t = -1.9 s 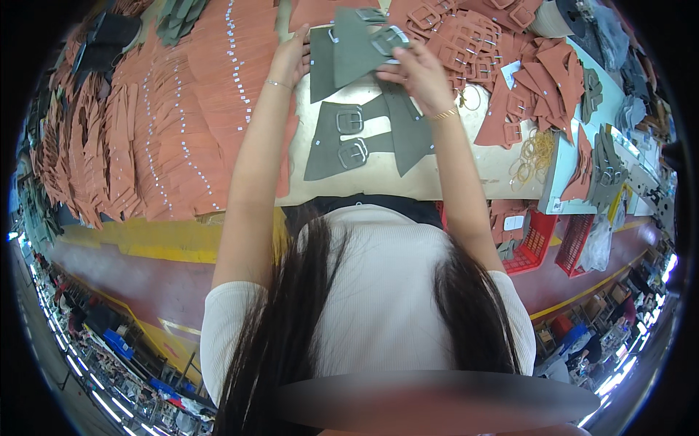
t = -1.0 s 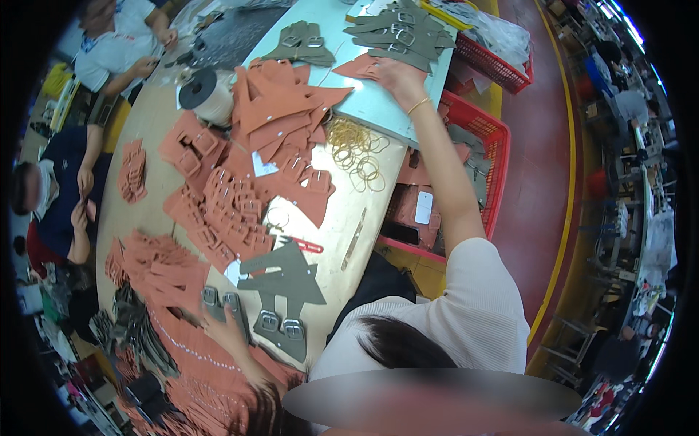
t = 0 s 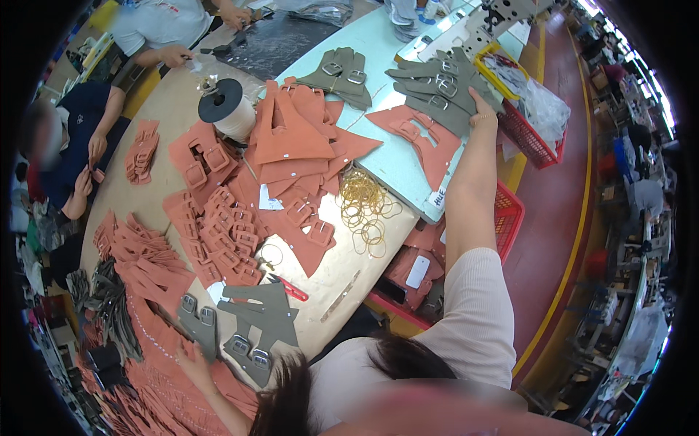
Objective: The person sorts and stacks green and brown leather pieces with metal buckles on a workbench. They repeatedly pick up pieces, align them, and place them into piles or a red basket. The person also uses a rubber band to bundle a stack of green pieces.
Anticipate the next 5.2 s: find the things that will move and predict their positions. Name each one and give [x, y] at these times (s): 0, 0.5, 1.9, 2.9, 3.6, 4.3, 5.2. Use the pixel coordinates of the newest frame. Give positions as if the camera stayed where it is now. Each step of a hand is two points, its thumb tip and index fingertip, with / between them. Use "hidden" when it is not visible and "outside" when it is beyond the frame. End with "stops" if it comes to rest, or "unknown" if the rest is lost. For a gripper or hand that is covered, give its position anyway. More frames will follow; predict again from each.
stack of green leather pieces: [442, 87] [462, 65] [327, 232] [299, 273] [284, 281] stops
green leather piece with two buckles: hidden hidden [218, 297] [178, 352] [159, 362] stops
green leather piece with two buckles: hidden hidden hidden [302, 334] [302, 334] [248, 349] [206, 307]
left hand: [194, 345]/[180, 339] [194, 352]/[184, 346] [236, 336]/[221, 326] [172, 354]/[166, 343] [188, 344]/[179, 338] [219, 357]/[254, 357] [210, 316]/[203, 320]
right hand: [469, 84]/[475, 95] [495, 62]/[492, 66] [348, 225]/[348, 198] [293, 244]/[293, 224] [295, 304]/[288, 293] [257, 345]/[240, 344] [276, 310]/[271, 305]

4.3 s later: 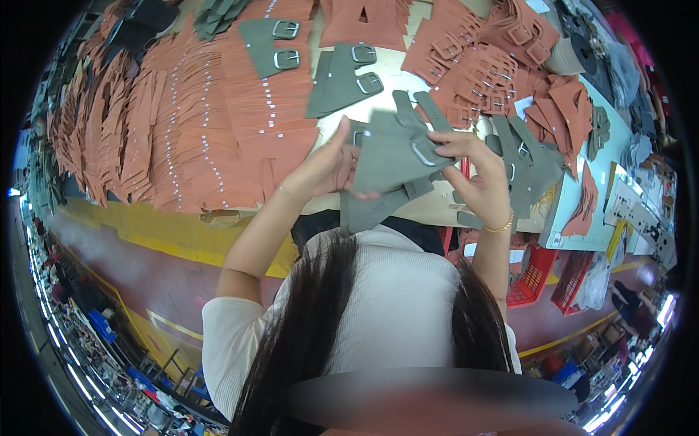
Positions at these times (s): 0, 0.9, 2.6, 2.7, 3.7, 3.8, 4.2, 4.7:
green leather piece with two buckles: [393, 155] [357, 75] stops
green leather piece with two buckles: hidden [410, 150] [403, 126] [404, 125] [281, 38] stops
left hand: [357, 126]/[382, 165] [352, 85]/[332, 79] [370, 101]/[385, 118] [377, 111]/[385, 120] [267, 36]/[258, 43] [257, 35]/[250, 44] [242, 53]/[252, 54] [252, 41]/[252, 50]
right hand: [444, 170]/[442, 153] [446, 160]/[446, 152] [441, 129]/[430, 122] [439, 130]/[429, 122] [443, 140]/[436, 133] [434, 136]/[429, 129] [393, 108]/[391, 82] [385, 95]/[380, 77]

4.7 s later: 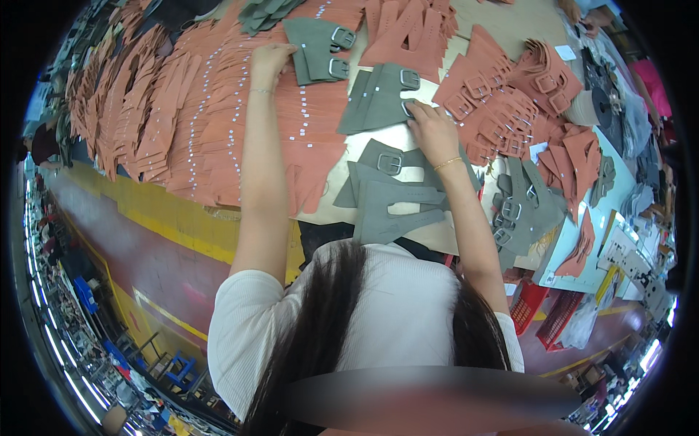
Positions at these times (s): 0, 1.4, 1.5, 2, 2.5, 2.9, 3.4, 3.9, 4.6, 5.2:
green leather piece with two buckles: [322, 50] [285, 106] [253, 102] [214, 90] [227, 110] stops
pair of green leather strap pieces: [387, 207] [387, 207] [387, 207] [387, 207] [383, 211] [388, 193] [381, 169] [383, 158] [385, 157] [293, 108]
left hand: [294, 46]/[292, 54] [274, 106]/[272, 94] [236, 104]/[234, 90] [211, 100]/[201, 92] [271, 136]/[270, 137] [373, 220]/[377, 233] [344, 136]/[387, 153] [340, 135]/[384, 150] [360, 146]/[382, 149] [295, 137]/[298, 118]
right hand: [413, 122]/[411, 105] [352, 151]/[345, 134] [378, 153]/[373, 137] [473, 174]/[474, 164] [427, 201]/[429, 181] [416, 205]/[419, 193] [399, 208]/[399, 195] [408, 175]/[406, 165] [386, 196]/[373, 181] [412, 188]/[409, 175]

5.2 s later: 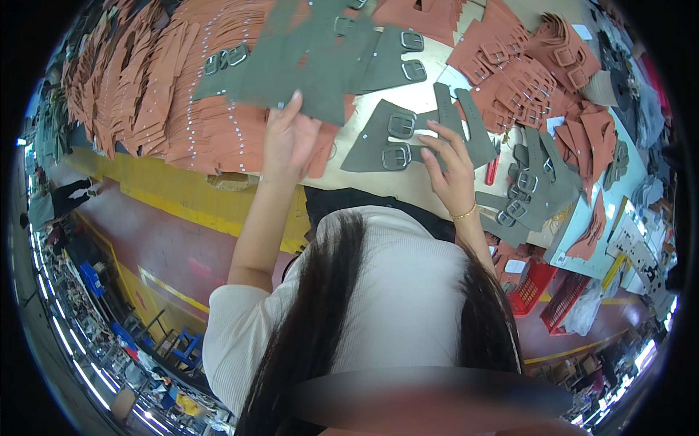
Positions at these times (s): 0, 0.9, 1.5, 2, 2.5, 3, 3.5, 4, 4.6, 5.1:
pair of green leather strap pieces: [297, 65] [301, 99] stops
green leather piece with two straps: [470, 129] [470, 129] [460, 147] [535, 123] [467, 138] [414, 140] [492, 58] [503, 66] stops
green leather piece with two buckles: hidden hidden hidden hidden hidden hidden hidden [520, 202] [522, 199] [437, 122]
left hand: [300, 96]/[303, 77] [372, 159]/[351, 177] [374, 165]/[364, 172] [366, 150]/[359, 130] [353, 150]/[351, 134] [387, 133]/[392, 121] [469, 44]/[470, 42] [445, 64]/[432, 51] [411, 152]/[412, 149] [436, 112]/[437, 101]
right hand: [426, 151]/[423, 137] [490, 156]/[496, 144] [479, 151]/[492, 140] [532, 152]/[537, 138] [462, 156]/[461, 135] [399, 180]/[395, 166] [419, 170]/[417, 165] [549, 209]/[555, 204] [535, 191]/[543, 192] [434, 163]/[438, 151]

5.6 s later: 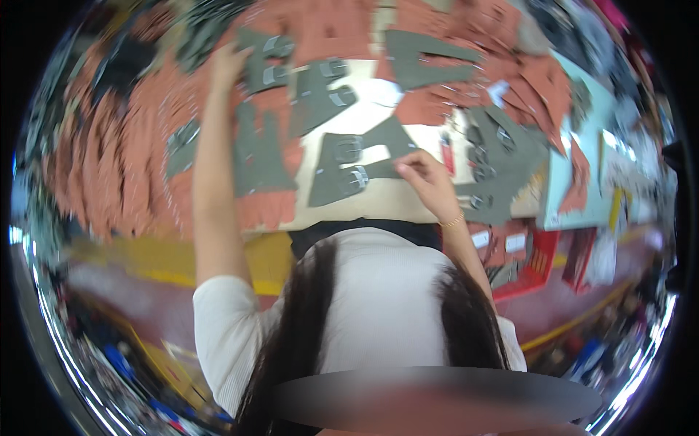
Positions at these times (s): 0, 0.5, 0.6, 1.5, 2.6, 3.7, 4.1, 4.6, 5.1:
green leather piece with two straps: hidden [489, 193] [486, 189] [497, 185] [451, 136] [388, 169] [374, 162] [188, 65] [200, 64]
left hand: [251, 49]/[242, 56] [239, 51]/[217, 53] [244, 52]/[224, 57] [250, 53]/[242, 61] [351, 129]/[371, 129] [329, 137]/[358, 143] [336, 145]/[350, 142] [173, 90]/[181, 69] [172, 99]/[188, 80]
right hand: [397, 168]/[397, 165] [526, 179]/[533, 170] [527, 188]/[532, 176] [525, 183]/[523, 172] [494, 146]/[494, 129] [427, 159]/[424, 152] [430, 155]/[427, 147] [420, 153]/[416, 148] [426, 154]/[420, 150]

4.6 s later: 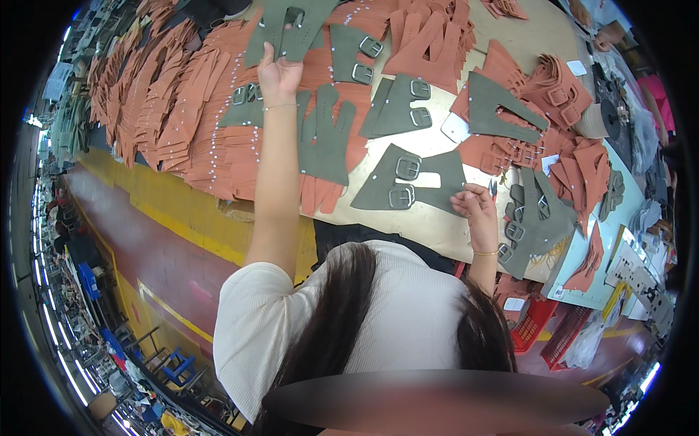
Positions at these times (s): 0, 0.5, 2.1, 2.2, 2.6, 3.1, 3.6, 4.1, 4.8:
green leather piece with two straps: [286, 27] [292, 32] [302, 42] stops
green leather piece with two buckles: [517, 242] hidden [496, 240] [491, 238] [457, 212] [460, 214] [450, 176] [324, 123] [305, 95]
left hand: [262, 45]/[278, 28] [253, 53]/[275, 42] [243, 82]/[236, 71] [238, 86]/[232, 75] [231, 117]/[231, 110] [275, 143]/[275, 149] [291, 164]/[293, 162] [292, 155]/[298, 151] [286, 80]/[291, 74]
right hand: [468, 193]/[465, 187] [474, 195]/[469, 190] [505, 251]/[515, 253] [502, 245]/[512, 248] [472, 217]/[480, 218] [488, 204]/[480, 205] [456, 174]/[455, 162] [327, 106]/[327, 99] [407, 106]/[407, 100]

